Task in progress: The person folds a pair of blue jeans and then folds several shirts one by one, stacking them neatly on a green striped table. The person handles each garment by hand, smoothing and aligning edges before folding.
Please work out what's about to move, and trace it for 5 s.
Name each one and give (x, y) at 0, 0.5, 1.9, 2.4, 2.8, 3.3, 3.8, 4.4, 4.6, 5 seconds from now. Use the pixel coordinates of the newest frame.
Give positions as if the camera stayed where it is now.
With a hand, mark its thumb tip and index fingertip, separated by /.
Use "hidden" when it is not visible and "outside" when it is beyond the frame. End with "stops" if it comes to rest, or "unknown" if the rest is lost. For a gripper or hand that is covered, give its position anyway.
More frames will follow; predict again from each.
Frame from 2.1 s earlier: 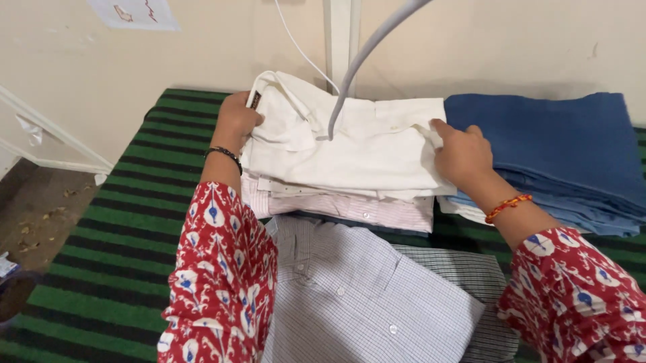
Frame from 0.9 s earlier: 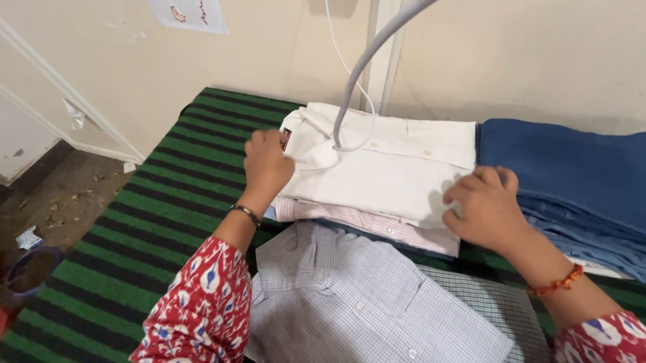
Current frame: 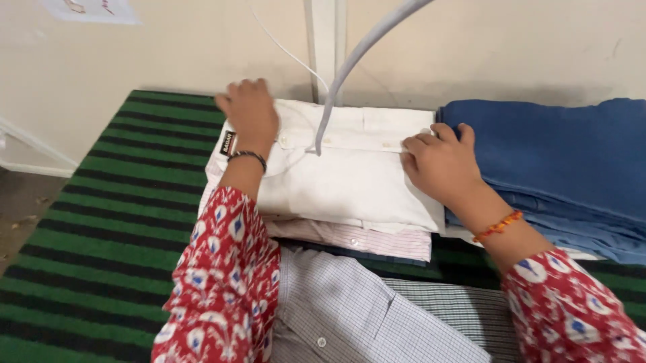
pale blue checked shirt: (348, 318) (348, 318) (334, 305) (336, 301) (342, 315) (373, 302) (435, 356) (435, 353) (415, 321) (374, 265)
left hand: (268, 100)/(266, 90) (387, 211)/(390, 193) outside outside outside outside/(400, 361) outside/(309, 346) outside/(319, 335) outside/(286, 319) (230, 303)/(246, 255)
right hand: (403, 159)/(407, 148) (413, 213)/(411, 192) outside outside outside outside outside outside outside outside/(505, 280)

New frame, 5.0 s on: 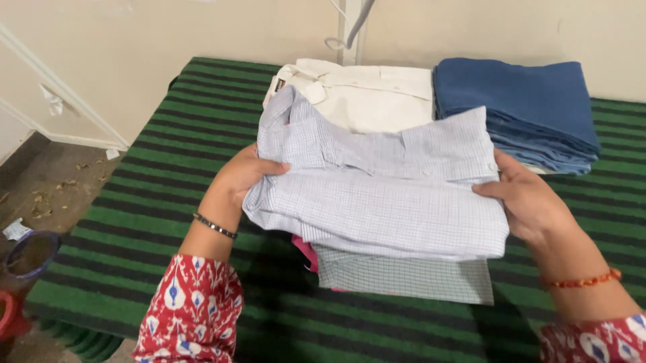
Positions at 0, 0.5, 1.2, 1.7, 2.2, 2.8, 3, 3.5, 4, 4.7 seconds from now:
pale blue checked shirt: (378, 182) (367, 95) (356, 93) (355, 97) (358, 98) (355, 95) (353, 100) (350, 96) (353, 91) (354, 93)
left hand: (286, 167)/(294, 144) (291, 82)/(294, 65) (296, 74)/(294, 69) (288, 95)/(275, 77) (285, 103)/(271, 73) (287, 105)/(277, 75) (320, 128)/(314, 104) (320, 117)/(323, 110) (324, 124)/(315, 117) (314, 123)/(314, 125)
right hand: (476, 187)/(465, 147) (445, 92)/(439, 62) (422, 87)/(434, 63) (425, 103)/(431, 86) (441, 124)/(427, 104) (431, 94)/(427, 84) (419, 87)/(421, 76) (361, 114)/(364, 95) (337, 116)/(341, 113) (332, 120)/(329, 114)

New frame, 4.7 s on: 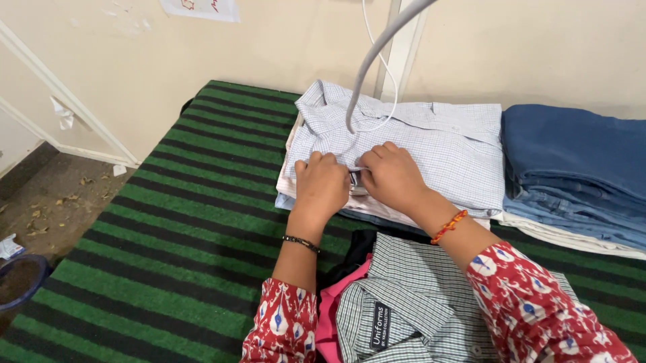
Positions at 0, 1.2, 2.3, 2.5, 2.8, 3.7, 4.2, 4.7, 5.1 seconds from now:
pale blue checked shirt: (399, 146) (403, 148) (401, 146) (397, 145) (399, 146) (412, 164) stops
dark blue folded jeans: (579, 159) (579, 159) (579, 159) (579, 159) (579, 159) (579, 159) (579, 159) (601, 164) (605, 163)
left hand: (345, 179)/(344, 181) (340, 178)/(344, 179) (349, 173)/(354, 172) (347, 171)/(354, 171) (348, 169)/(353, 173) (349, 188)/(351, 179) (403, 259)/(366, 222) (395, 236)/(370, 230) (395, 238)/(368, 226)
right hand: (367, 177)/(364, 169) (370, 169)/(369, 163) (439, 194)/(433, 181) (485, 208)/(483, 193) (493, 213)/(490, 203) (557, 219)/(610, 207) (579, 224)/(582, 222) (537, 204)/(570, 168) (580, 204)/(598, 187)

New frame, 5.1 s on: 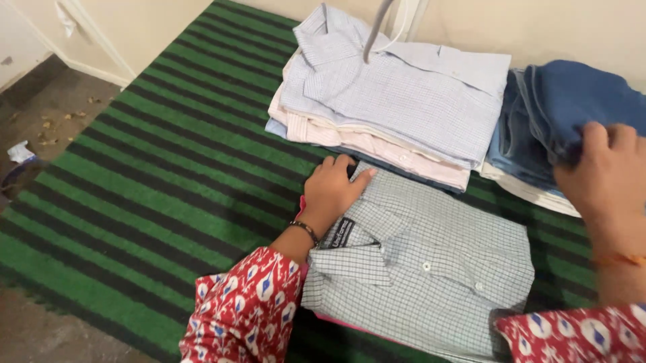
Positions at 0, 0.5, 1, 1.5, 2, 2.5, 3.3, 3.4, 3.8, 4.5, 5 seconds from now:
green checked shirt: (419, 262) (416, 257) (416, 258) (423, 249) (418, 243) (426, 240) (417, 256) (399, 259) (397, 259) (403, 117) (396, 80)
dark blue folded jeans: (596, 113) (591, 129) (570, 140) stops
left hand: (373, 174)/(351, 162) (370, 165)/(353, 151) (360, 210)/(339, 187) (343, 261)/(311, 218) (338, 265)/(314, 222) outside/(446, 332) (312, 181)/(343, 171) (295, 184)/(328, 176) (323, 224)/(337, 217) (315, 98)/(329, 72) (333, 39)/(299, 38)
right hand: (566, 161)/(587, 143) (573, 188)/(594, 166) (521, 236)/(543, 227) (510, 262)/(531, 264) (517, 251)/(500, 247) (520, 243)/(504, 213) (537, 273)/(525, 231) (515, 262)/(501, 235) (483, 256)/(465, 247) (522, 94)/(503, 90) (488, 72)/(504, 60)

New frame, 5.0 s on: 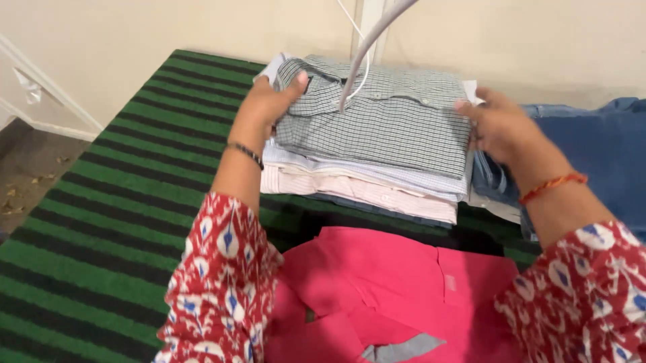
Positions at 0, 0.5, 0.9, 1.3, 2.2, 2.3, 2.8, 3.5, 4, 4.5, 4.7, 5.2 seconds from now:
pink polo shirt: (389, 302) (389, 302) (389, 302) (389, 302) (389, 302) (389, 302) (389, 302) (389, 302) (389, 302) (389, 302) (389, 302) (386, 276)
dark blue folded jeans: (596, 156) (596, 156) (596, 156) (596, 156) (630, 141) (634, 133) (619, 139) outside (594, 135) (591, 159) stops
left hand: (307, 82)/(273, 82) (297, 109)/(282, 64) (290, 111)/(277, 77) (445, 149)/(421, 139) (630, 136)/(590, 125) (635, 108)/(592, 107) (504, 105)/(509, 120) (497, 140)/(486, 135) (482, 152)/(481, 140) (421, 222)/(411, 189) (384, 252)/(370, 225) outside/(487, 331)
right hand: (461, 102)/(474, 89) (456, 141)/(462, 102) (446, 150)/(466, 115) (618, 140)/(606, 131) outside outside (547, 196)/(635, 136) (640, 96)/outside (517, 164)/(544, 127) (509, 249)/(515, 239) (504, 268)/(508, 265) (507, 274)/(511, 286)

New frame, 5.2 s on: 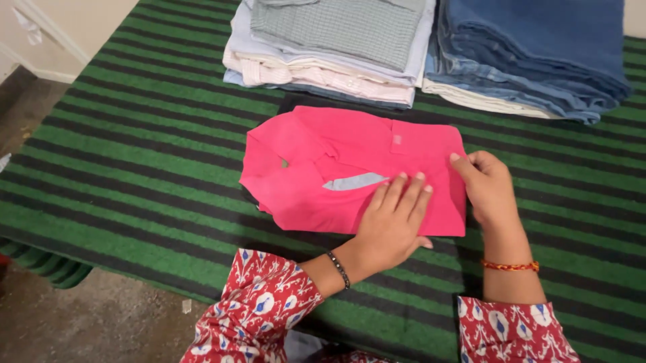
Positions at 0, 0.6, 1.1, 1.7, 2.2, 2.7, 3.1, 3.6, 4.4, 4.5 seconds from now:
pink polo shirt: (353, 173) (347, 174) (358, 171) (378, 164) (385, 161) (373, 38) outside (345, 13) (327, 8) (327, 8)
left hand: (427, 242)/(424, 190) (411, 201)/(406, 172) (431, 248)/(430, 241) (255, 145)/(288, 132) (291, 143)/(302, 126) (263, 5)/outside outside outside (278, 27)/outside (290, 45)/outside
right hand: (453, 158)/(457, 170) (472, 143)/(424, 156) (442, 171)/(431, 143) (470, 164)/(459, 138) (468, 155)/(454, 138) (478, 11)/outside outside (422, 33)/(426, 3) (417, 62)/(428, 41) (423, 74)/(434, 54)

